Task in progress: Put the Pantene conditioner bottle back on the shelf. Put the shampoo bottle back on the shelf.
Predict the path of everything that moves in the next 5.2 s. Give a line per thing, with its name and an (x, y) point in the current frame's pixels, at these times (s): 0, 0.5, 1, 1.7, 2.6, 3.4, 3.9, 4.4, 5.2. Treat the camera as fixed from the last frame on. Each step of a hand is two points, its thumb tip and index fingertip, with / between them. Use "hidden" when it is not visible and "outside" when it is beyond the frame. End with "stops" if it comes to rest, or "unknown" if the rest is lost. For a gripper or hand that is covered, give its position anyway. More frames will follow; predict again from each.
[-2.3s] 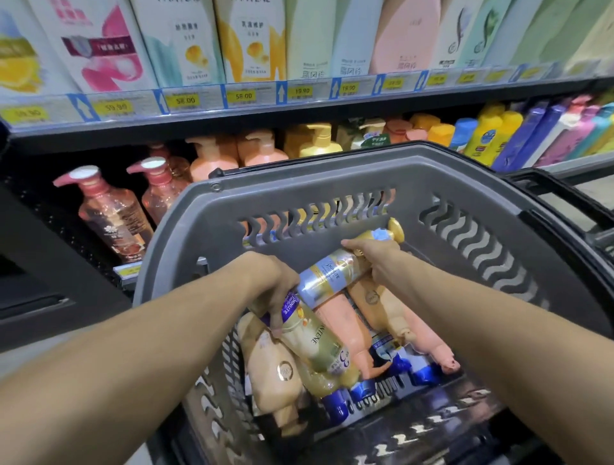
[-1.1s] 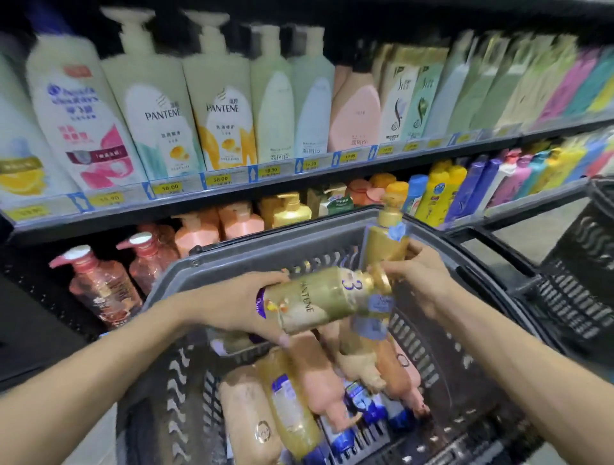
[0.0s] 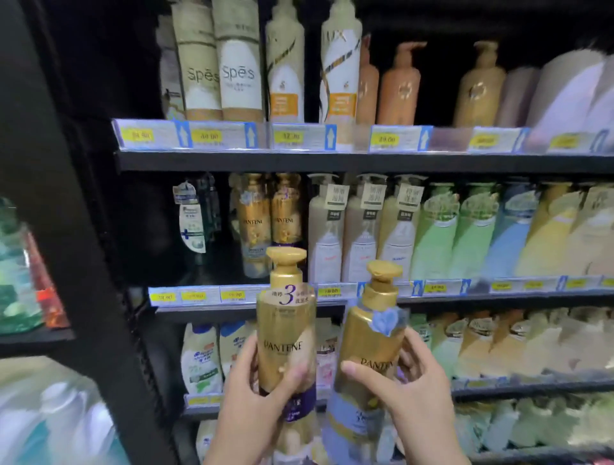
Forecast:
gold Pantene bottle with purple band: (287, 357) (187, 258) (238, 221) (288, 232) (290, 226) stops
gold Pantene bottle with light blue band: (367, 369) (306, 254) (302, 229) (319, 260) (277, 286) (232, 217) (245, 224) (249, 225) (246, 233)
left hand: (307, 375)/(284, 330) (205, 261)/(195, 247) (259, 234)/(238, 214) (303, 249)/(285, 242) (249, 271)/(245, 248) (244, 254)/(229, 218) (254, 263)/(245, 243) (265, 264)/(240, 253) (348, 366)/(319, 291)
right hand: (337, 386)/(368, 328) (283, 248)/(320, 230) (281, 228)/(327, 212) (295, 262)/(338, 247) (261, 294)/(290, 272) (220, 239)/(241, 207) (237, 249)/(259, 223) (256, 287)/(262, 249) (456, 389)/(455, 290)

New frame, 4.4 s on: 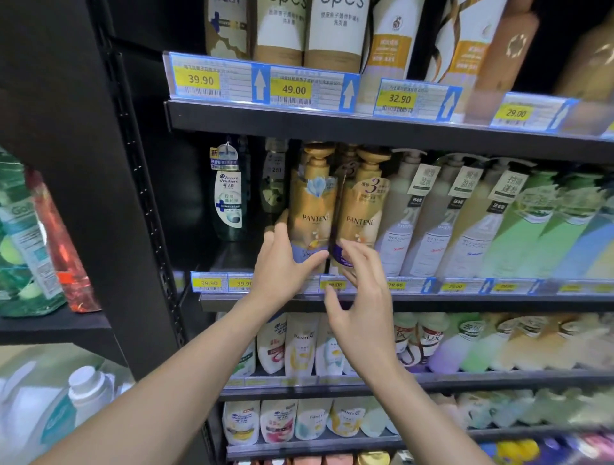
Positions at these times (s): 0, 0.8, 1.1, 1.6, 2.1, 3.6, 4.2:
gold Pantene bottle with light blue band: (313, 206) (299, 226) stops
left hand: (327, 252)/(294, 236) (513, 420)/(448, 311) outside/(483, 454) outside outside unknown
right hand: (330, 284)/(339, 240) outside outside outside outside unknown

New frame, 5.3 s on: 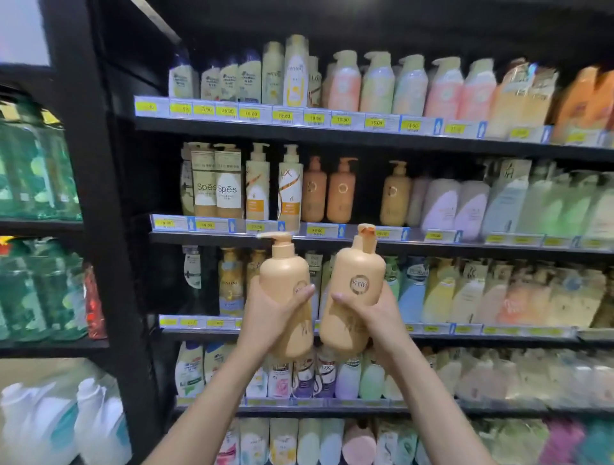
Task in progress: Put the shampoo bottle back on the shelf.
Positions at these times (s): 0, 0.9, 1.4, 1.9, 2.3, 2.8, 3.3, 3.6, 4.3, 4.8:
beige pump bottle: (287, 299) (377, 190) (397, 187) (395, 184) (382, 198) stops
beige pump bottle: (352, 295) (433, 191) (436, 188) (426, 187) (424, 191) (412, 202) stops
left hand: (313, 288)/(287, 280) (404, 184)/(367, 171) (422, 185)/(385, 170) (408, 187)/(384, 171) (395, 196)/(362, 196) (393, 195)/(369, 200) (392, 204)/(370, 202) (394, 210)/(370, 202) (377, 227)/(363, 195) (333, 307)/(306, 278)
right hand: (332, 299)/(352, 282) (410, 193)/(442, 182) (419, 192)/(444, 179) (408, 192)/(432, 179) (405, 197)/(430, 183) (396, 208)/(418, 195) (404, 199)/(422, 184) (406, 201)/(423, 184) (414, 233)/(427, 204) (370, 312)/(375, 273)

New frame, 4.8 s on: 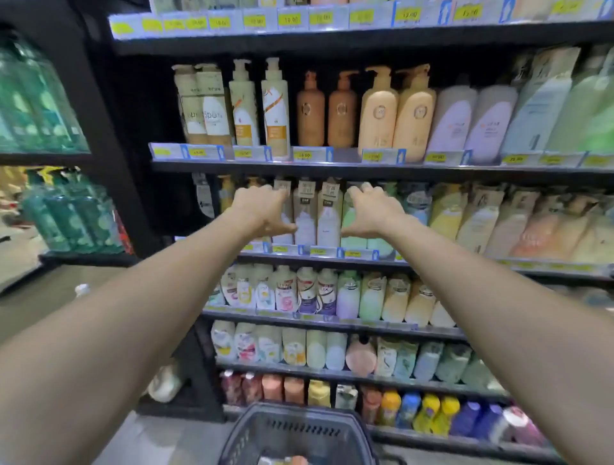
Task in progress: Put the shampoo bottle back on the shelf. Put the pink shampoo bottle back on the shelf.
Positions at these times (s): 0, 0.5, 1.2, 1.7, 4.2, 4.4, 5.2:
peach-pink pump bottle: hidden outside outside outside outside (268, 453) (261, 301)
peach-pink pump bottle: hidden outside outside outside hidden outside (315, 289)
left hand: (299, 226)/(279, 199) (281, 378)/(275, 348) outside/(277, 454) outside outside/(265, 464) (278, 459)/(264, 449) (275, 306)/(260, 298)
right hand: (338, 231)/(352, 195) (318, 390)/(334, 360) outside outside unknown

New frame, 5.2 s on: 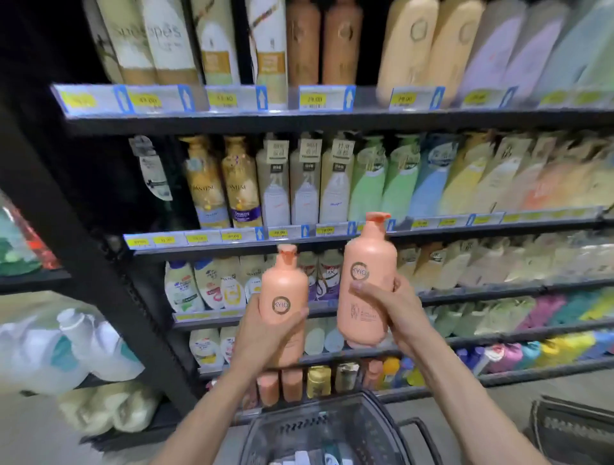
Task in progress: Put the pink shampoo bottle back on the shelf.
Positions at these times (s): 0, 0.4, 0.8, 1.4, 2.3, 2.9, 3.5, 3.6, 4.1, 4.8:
peach-pink pump bottle: (283, 309) (273, 125) (305, 35) (346, 15) (318, 35) (316, 35) (314, 36) (314, 34) (310, 41) (310, 41)
peach-pink pump bottle: (366, 285) (394, 70) (410, 37) (428, 11) (369, 18) (356, 43) stops
left hand: (308, 314)/(278, 303) (318, 119)/(275, 115) (355, 24)/(297, 19) (369, 41)/(331, 6) (337, 50)/(291, 10) (329, 69)/outside (313, 80)/outside (310, 81)/outside (278, 115)/(266, 67) (282, 304)/(257, 262)
right hand: (354, 291)/(359, 275) (368, 65)/(397, 54) (391, 34)/(410, 24) (415, 8)/outside (351, 25)/outside (345, 40)/(375, 3) (370, 58)/outside (370, 62)/(379, 2) (334, 122)/(344, 71) (343, 307)/(346, 253)

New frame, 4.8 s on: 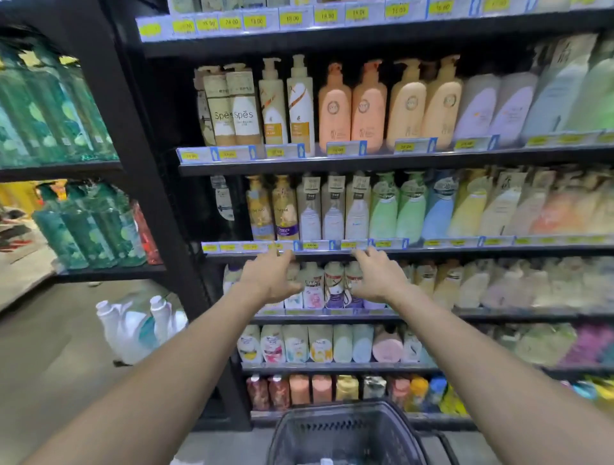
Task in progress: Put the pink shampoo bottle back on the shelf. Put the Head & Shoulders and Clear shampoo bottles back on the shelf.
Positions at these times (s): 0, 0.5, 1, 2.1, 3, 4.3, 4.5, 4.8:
amber Head & Shoulders bottle with blue pump: hidden outside outside outside outside (299, 351) (286, 280) (237, 220)
teal shampoo bottle with blue pump: hidden outside outside outside outside (351, 343) (348, 282) (314, 209)
left hand: (306, 284)/(291, 257) (313, 371)/(306, 345) outside/(302, 452) outside outside (305, 346)/(306, 349) (293, 274)/(293, 275) (240, 207)/(242, 204)
right hand: (349, 291)/(355, 254) (363, 382)/(371, 353) outside outside outside (341, 333)/(348, 327) (333, 263)/(341, 256) (298, 186)/(311, 178)

